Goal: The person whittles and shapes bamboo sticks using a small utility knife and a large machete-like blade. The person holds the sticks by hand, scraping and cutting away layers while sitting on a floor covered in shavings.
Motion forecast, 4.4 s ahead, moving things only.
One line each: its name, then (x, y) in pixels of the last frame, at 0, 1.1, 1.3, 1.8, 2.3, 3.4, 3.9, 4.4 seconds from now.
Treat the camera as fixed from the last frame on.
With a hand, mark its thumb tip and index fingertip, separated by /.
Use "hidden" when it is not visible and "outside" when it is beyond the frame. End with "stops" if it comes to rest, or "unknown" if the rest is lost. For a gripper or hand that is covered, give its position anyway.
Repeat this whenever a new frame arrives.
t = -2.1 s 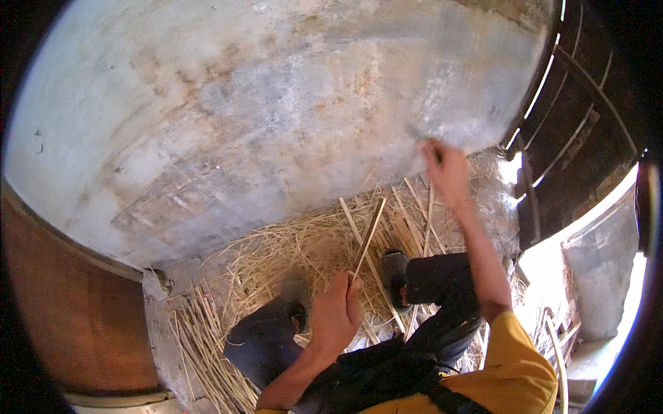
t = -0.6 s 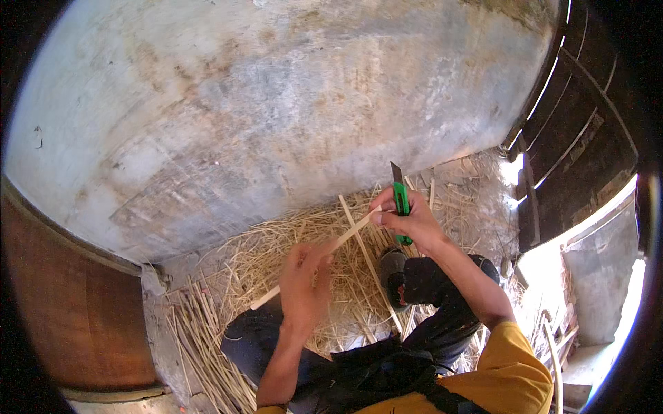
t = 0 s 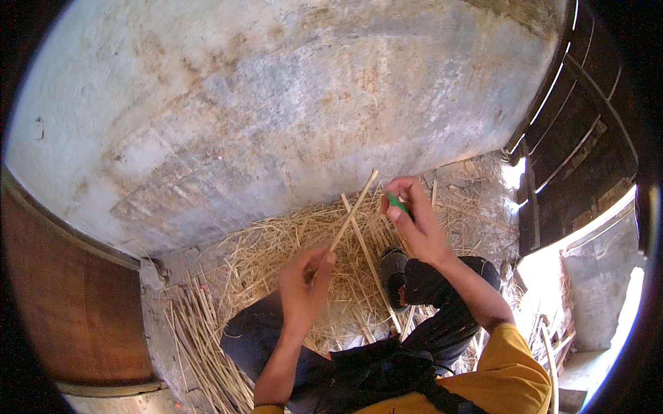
green utility knife: (397, 204) (363, 240) (363, 238) (363, 230) (426, 142) (407, 196) (387, 208) (357, 243)
thin bamboo strip: (343, 228) (339, 225) (339, 224) (338, 223) (372, 252) (364, 240) (352, 227) (340, 227)
left hand: (328, 257)/(326, 248) (337, 257)/(332, 258) (337, 258)/(332, 259) (335, 257)/(329, 261) (354, 277)/(348, 275) (355, 267)/(354, 243) (345, 262)/(341, 251) (340, 261)/(333, 255)
right hand: (385, 210)/(388, 189) (357, 251)/(356, 232) (357, 249)/(357, 230) (358, 239)/(360, 222) (418, 151)/(421, 147) (382, 204)/(380, 200) (382, 216)/(380, 201) (358, 254)/(356, 234)

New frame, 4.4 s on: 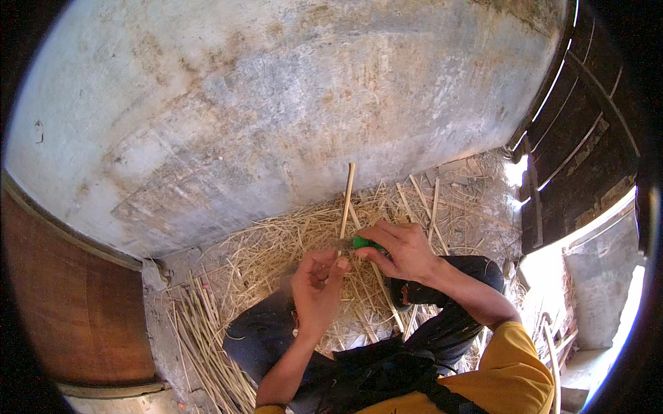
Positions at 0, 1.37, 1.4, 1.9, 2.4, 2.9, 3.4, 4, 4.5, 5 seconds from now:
green utility knife: (360, 243) (399, 200) (390, 209) (362, 242) (364, 230) (387, 192) (395, 185) (396, 205) (401, 205) (395, 209)
thin bamboo strip: (343, 228) (348, 231) (347, 231) (344, 228) (343, 233) (350, 241) (341, 244) (358, 244) (360, 242) (352, 237)
left hand: (343, 262)/(336, 255) (345, 263)/(343, 262) (344, 263)/(343, 261) (343, 262)/(340, 263) (343, 265)/(339, 265) (350, 275)/(345, 273) (338, 264)/(336, 240) (346, 266)/(346, 242) (355, 267)/(354, 250) (349, 263)/(349, 254)
right hand: (361, 255)/(359, 234) (389, 208)/(389, 193) (383, 217)/(384, 202) (361, 252)/(360, 236) (363, 239)/(364, 223) (381, 193)/(385, 181) (393, 185)/(392, 172) (375, 214)/(367, 198) (371, 217)/(370, 209) (370, 220)/(369, 210)

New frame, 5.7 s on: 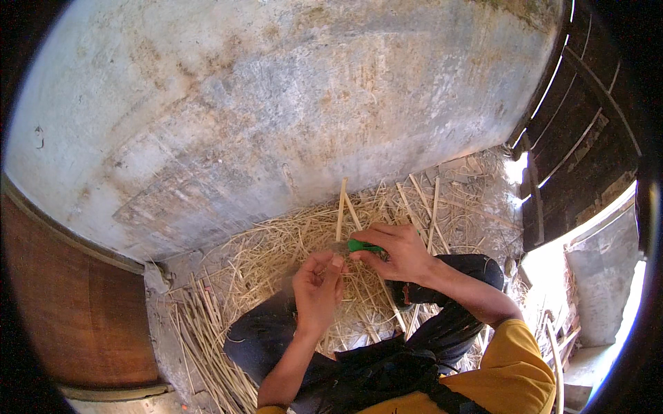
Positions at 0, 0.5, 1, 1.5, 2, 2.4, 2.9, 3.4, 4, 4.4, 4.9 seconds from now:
green utility knife: (359, 246) (368, 223) (422, 161) (383, 232) (367, 236) (376, 225) (381, 225) (357, 247) (356, 246) (420, 140) (357, 243)
thin bamboo strip: (339, 230) (343, 239) (365, 246) (289, 247) (292, 194) (289, 193) (353, 183) (337, 178) (337, 180) (366, 193) (327, 182)
left hand: (337, 258)/(337, 257) (342, 262)/(341, 262) (358, 271)/(354, 266) (319, 260)/(322, 245) (333, 255)/(326, 243) (326, 257)/(332, 255) (354, 265)/(361, 266) (343, 261)/(348, 268) (337, 262)/(335, 266) (349, 275)/(347, 272) (334, 259)/(345, 265)
right hand: (356, 256)/(355, 238) (364, 237)/(363, 219) (417, 158)/(411, 158) (370, 248)/(364, 241) (346, 256)/(341, 248) (356, 238)/(350, 229) (355, 239)/(352, 228) (358, 258)/(356, 238) (354, 257)/(353, 236) (410, 162)/(416, 153) (357, 248)/(357, 231)

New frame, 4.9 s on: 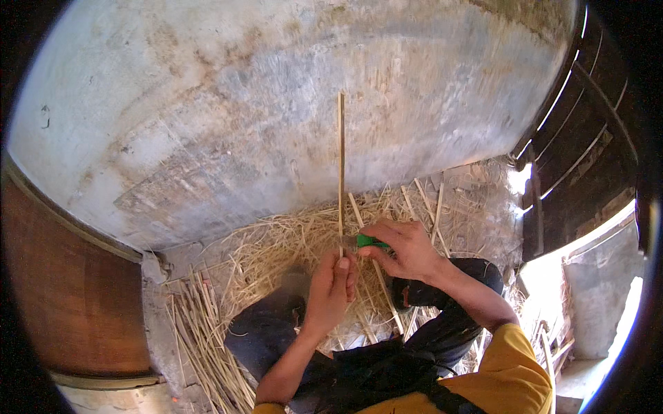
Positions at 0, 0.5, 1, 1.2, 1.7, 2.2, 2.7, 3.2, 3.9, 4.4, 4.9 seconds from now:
green utility knife: (367, 241) (361, 246) (430, 151) (418, 166) (393, 210) (377, 245) (377, 239) (369, 241) (378, 226) (406, 162) (439, 153)
thin bamboo strip: (341, 179) (342, 179) (392, 198) (359, 187) (382, 192) (351, 182) (346, 180) (356, 181) (362, 185) (374, 204) (368, 212)
left hand: (344, 256)/(353, 262) (347, 260)/(342, 267) (373, 283)/(367, 283) (351, 264)/(358, 272) (359, 260)/(368, 266) (345, 255)/(354, 261) (342, 255)/(350, 263) (352, 259)/(351, 260) (350, 265)/(350, 264) (357, 279)/(354, 276) (352, 281)/(355, 284)
right hand: (367, 246)/(367, 229) (357, 258)/(357, 239) (424, 153)/(426, 153) (415, 174)/(412, 175) (369, 225)/(361, 212) (375, 254)/(373, 238) (374, 251)/(372, 236) (367, 253)/(367, 234) (376, 232)/(376, 216) (396, 174)/(398, 165) (439, 131)/(429, 141)

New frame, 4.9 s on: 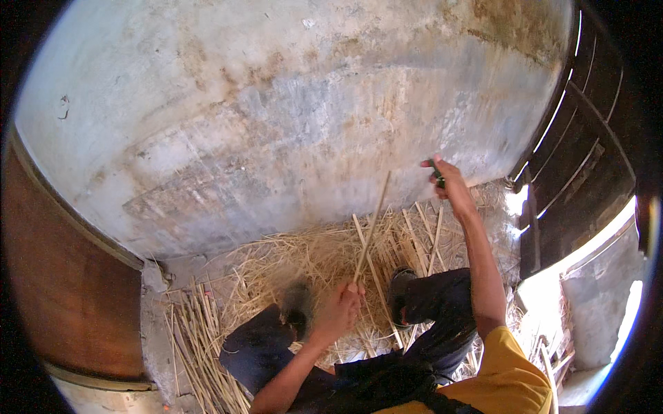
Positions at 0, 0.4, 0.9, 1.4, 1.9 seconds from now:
green utility knife: (438, 175) (414, 194) (434, 193) (410, 207) (369, 256)
thin bamboo strip: (373, 228) (383, 221) (401, 216) (365, 198) (360, 195)
left hand: (358, 290)/(359, 294) (358, 280)/(374, 285) (367, 270)/(374, 270) (353, 265)/(359, 277) (356, 265)/(358, 276)
right hand: (439, 155)/(429, 164) (397, 189)/(385, 183) (417, 189)/(408, 181) (407, 213)/(404, 204) (368, 265)/(370, 250)

